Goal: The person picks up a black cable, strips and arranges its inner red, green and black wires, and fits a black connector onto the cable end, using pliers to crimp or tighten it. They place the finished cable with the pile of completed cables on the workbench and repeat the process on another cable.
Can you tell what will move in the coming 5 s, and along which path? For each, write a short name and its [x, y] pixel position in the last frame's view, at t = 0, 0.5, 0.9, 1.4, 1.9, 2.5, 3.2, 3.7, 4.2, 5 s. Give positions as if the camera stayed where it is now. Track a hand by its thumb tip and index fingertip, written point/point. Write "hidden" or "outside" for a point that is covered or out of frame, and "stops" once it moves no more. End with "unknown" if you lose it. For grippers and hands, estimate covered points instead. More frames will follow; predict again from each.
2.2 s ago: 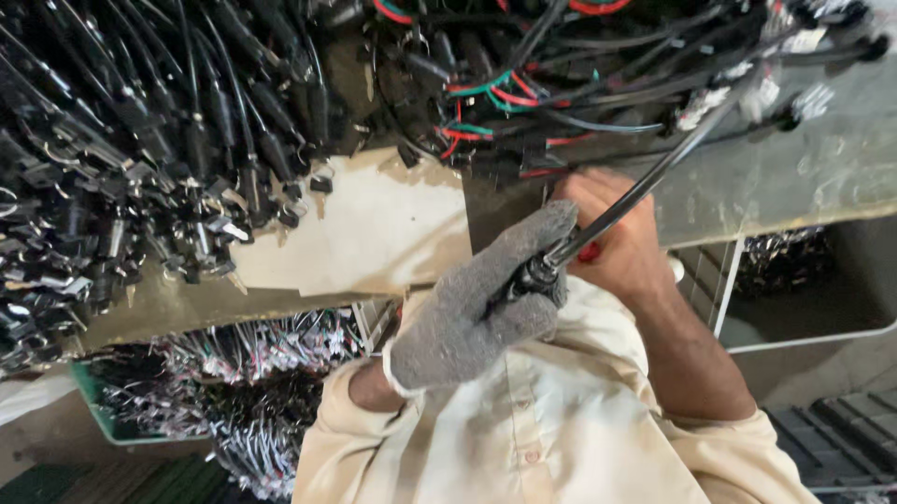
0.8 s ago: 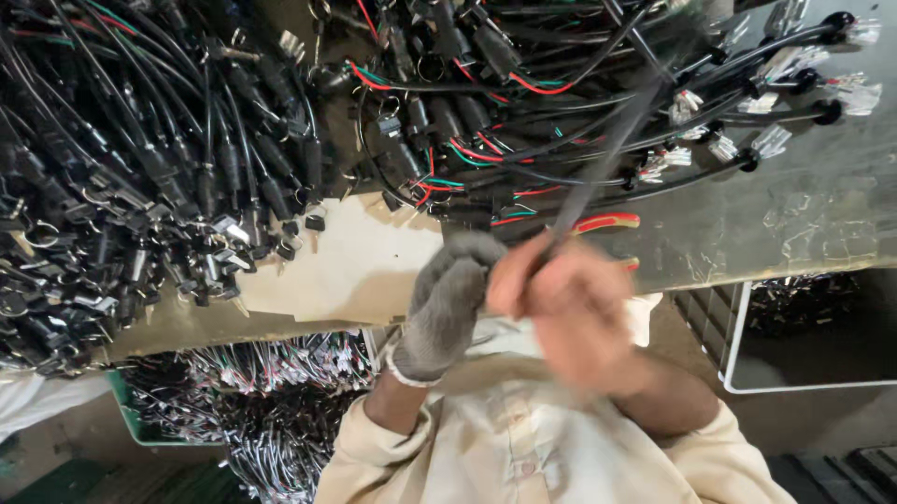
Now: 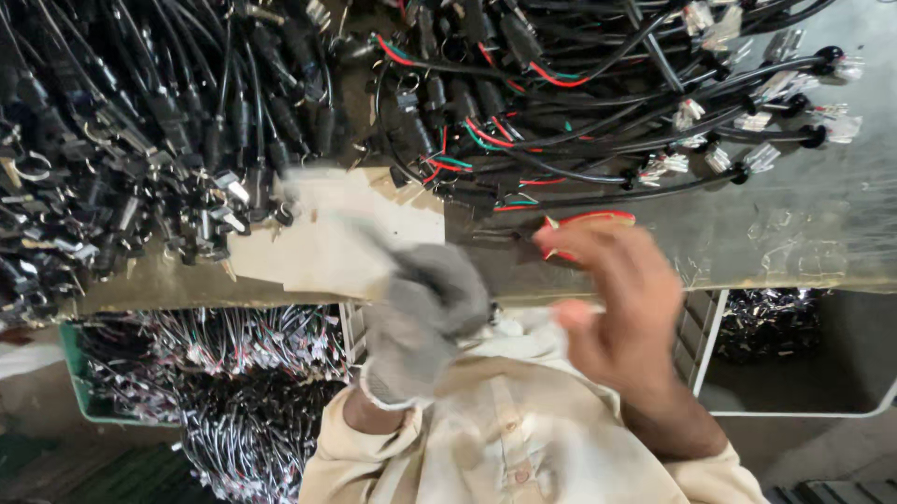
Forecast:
red and yellow pliers: [554, 235] [554, 235] [554, 235] [554, 235] [554, 235] [554, 235] [554, 235] [554, 235] [554, 246] [539, 253]
black key-switch cable: [413, 269] [600, 343] [444, 210] [400, 290] [410, 226] [402, 241] [434, 235] [418, 215] [479, 165] [572, 210]
left hand: [461, 298]/[488, 313] [562, 359]/[567, 345] [465, 270]/[480, 240] [501, 316]/[485, 287] [500, 293]/[482, 231] [481, 298]/[455, 253] [517, 328]/[537, 287] [516, 321]/[521, 306] [472, 261]/[478, 227] [478, 309]/[500, 249]
right hand: [531, 317]/[540, 286] [831, 324]/[771, 345] [488, 300]/[485, 250] [512, 305]/[514, 264] [515, 295]/[511, 252] [495, 310]/[495, 265] [525, 308]/[500, 290] [522, 330]/[495, 275] [534, 279]/[575, 227] [510, 243]/[557, 237]

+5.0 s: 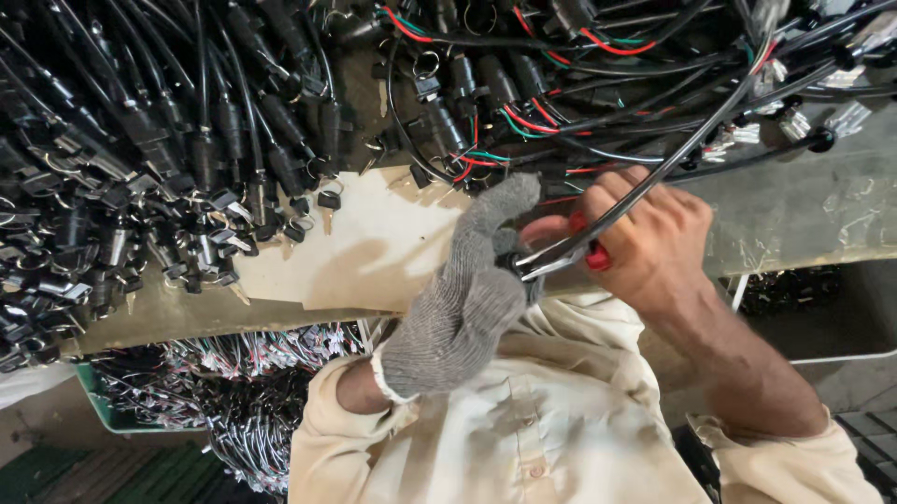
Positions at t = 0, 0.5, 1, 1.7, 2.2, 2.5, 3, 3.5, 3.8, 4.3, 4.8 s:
red and yellow pliers: [586, 246] [579, 248] [591, 272] [585, 267] [553, 231] [555, 222] stops
black key-switch cable: [631, 199] [581, 156] [624, 171] [633, 203] hidden hidden hidden hidden hidden hidden hidden
black key-switch cable: hidden hidden hidden hidden hidden [594, 122] [568, 226] [530, 347] [469, 273] [642, 366] [504, 203]
left hand: [528, 322]/[543, 248] [535, 289]/[503, 218] [522, 291]/[541, 246] [536, 323]/[552, 238] [332, 165]/[246, 107] [509, 199]/[497, 132] [565, 329]/[581, 315] [492, 299]/[535, 221] [472, 321]/[509, 262] [641, 400]/[622, 323] [499, 286]/[529, 258]
right hand: [540, 230]/[595, 220] [544, 249]/[577, 215] [565, 261]/[587, 242] [546, 257]/[565, 227] [583, 186]/[619, 135] [593, 142]/[603, 119] [639, 250]/[610, 221] [560, 366]/[550, 347] [536, 290]/[530, 256] outside/[805, 425] [537, 292]/[523, 236]

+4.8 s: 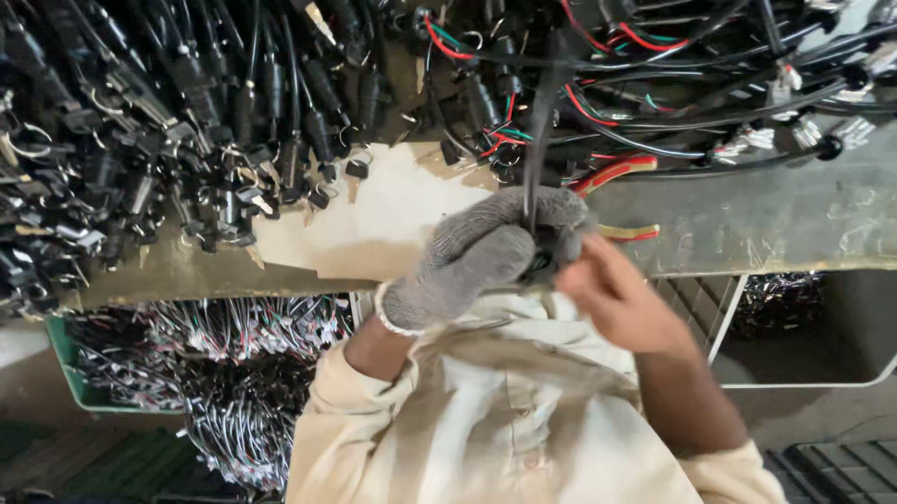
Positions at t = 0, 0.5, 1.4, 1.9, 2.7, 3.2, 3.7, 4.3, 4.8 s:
red and yellow pliers: [591, 196] [591, 196] [591, 196] [591, 196] [591, 196] [591, 196] [591, 196] [574, 214] [640, 262]
black key-switch cable: [533, 182] [426, 241] [450, 261] [437, 271] [543, 148] [643, 225] [592, 185] [591, 168] [605, 184]
left hand: [522, 259]/[552, 237] [540, 272]/[517, 229] [539, 270]/[529, 225] [547, 298]/[565, 252] [548, 275]/[548, 201] [524, 319]/[531, 245] [518, 282]/[529, 244] [495, 254]/[524, 231] [507, 275]/[528, 233]
right hand: [557, 269]/[546, 217] [548, 268]/[556, 218] [552, 263]/[543, 239] [547, 277]/[509, 254] [541, 291]/[567, 234] [570, 274]/[570, 260] [569, 234]/[606, 205] [561, 241]/[599, 194] [594, 278]/[572, 249]

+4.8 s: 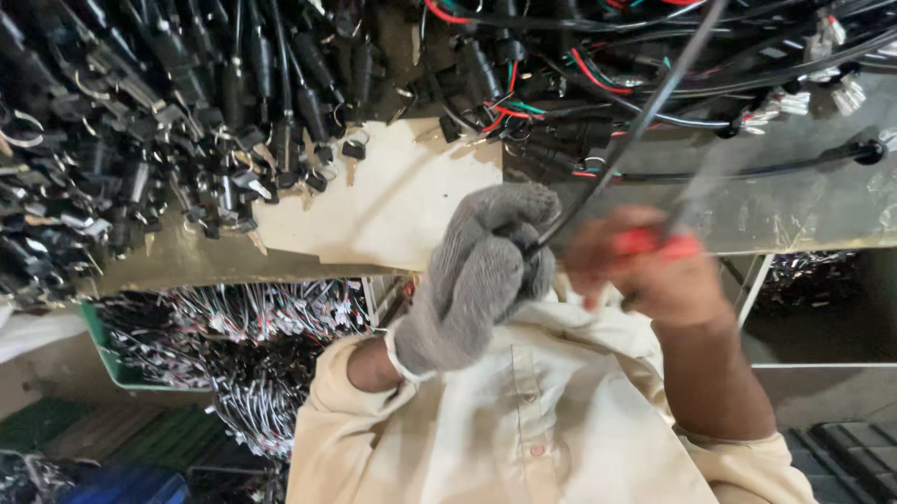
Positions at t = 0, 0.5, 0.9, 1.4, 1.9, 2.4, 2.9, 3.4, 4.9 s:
red and yellow pliers: [656, 241] [570, 244] [567, 249] [576, 260] [577, 274] [573, 233] [565, 217] [571, 208] [587, 195]
black key-switch cable: [617, 157] [622, 192] [620, 174] [621, 166] [641, 160] [650, 221] [199, 56] hidden hidden
black key-switch cable: hidden hidden hidden hidden hidden hidden hidden [571, 5] [447, 207]
left hand: [510, 258]/[534, 212] [531, 313]/[537, 227] [549, 305]/[523, 215] [539, 294]/[515, 222] [518, 276]/[528, 226] [544, 323]/[560, 242] [290, 132]/[203, 64] [453, 37]/[441, 9] [409, 242]/[467, 205]
right hand: [606, 259]/[583, 227] [522, 233]/[574, 216] [559, 261]/[554, 218] [545, 253]/[575, 235] [553, 277]/[575, 244] [523, 251]/[565, 231] [517, 242]/[574, 178] [559, 195]/[618, 156] [536, 275]/[549, 245]

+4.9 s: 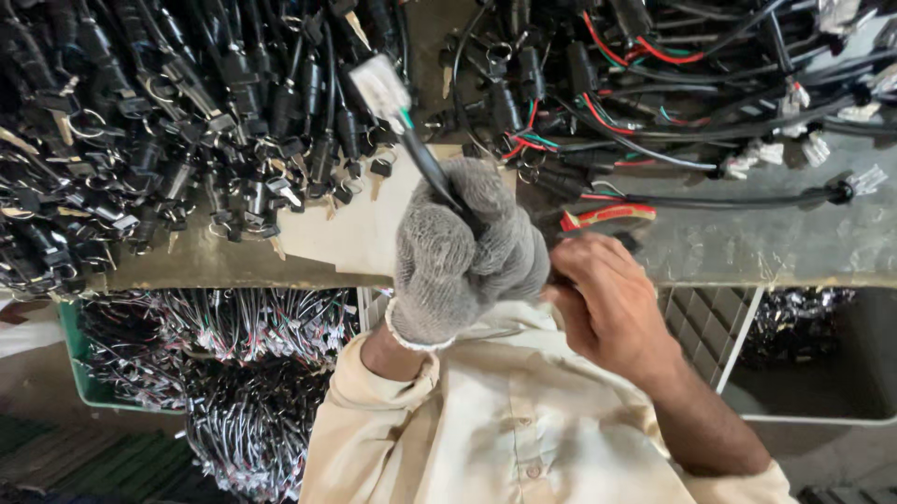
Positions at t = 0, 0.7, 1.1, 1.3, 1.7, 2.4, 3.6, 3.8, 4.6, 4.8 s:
black key-switch cable: [469, 221] [512, 220] [639, 262] [637, 254] [617, 251] [647, 311] [450, 240] [445, 250] [467, 235] [465, 230]
left hand: [445, 239]/[493, 216] [509, 241]/[549, 226] [608, 293]/[639, 248] [605, 296]/[623, 259] [611, 276]/[609, 257] [624, 329]/[637, 316] [544, 265]/[528, 224] [555, 262]/[538, 229] [548, 267]/[520, 213] [539, 271]/[529, 218]
right hand: [543, 295]/[556, 266] [571, 310]/[588, 257] [760, 175]/[675, 210] [774, 148]/[687, 176] [687, 184]/[698, 183] [840, 209]/[828, 199] [576, 259]/[579, 220] [589, 268]/[579, 221] [562, 267]/[567, 221] [558, 272]/[558, 232]

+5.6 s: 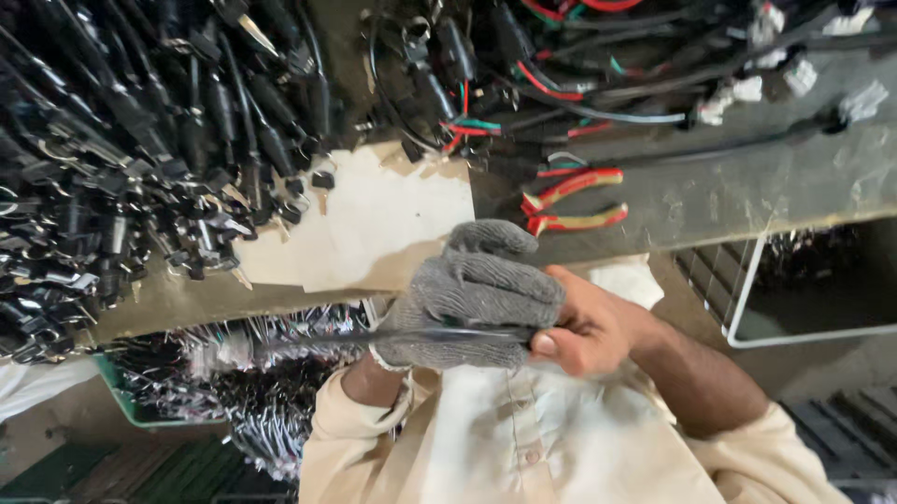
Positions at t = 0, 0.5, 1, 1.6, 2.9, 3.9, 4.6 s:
red and yellow pliers: [547, 210] [547, 210] [596, 192] [545, 250] [547, 259] [518, 216] [499, 218]
black key-switch cable: [413, 335] [444, 152] [482, 146] [584, 160] [564, 163] hidden hidden
left hand: [516, 354]/[533, 310] [502, 252]/[515, 204] [467, 260]/[480, 231] [492, 302]/[487, 222] [515, 300]/[491, 213] [386, 60]/[344, 41] [444, 210]/[426, 176]
right hand: [533, 332]/[480, 284] [512, 285]/[542, 218] [602, 224]/[616, 168] [506, 233]/[548, 207] [530, 261]/[536, 230] [481, 240]/[525, 179] [498, 136]/[504, 78]

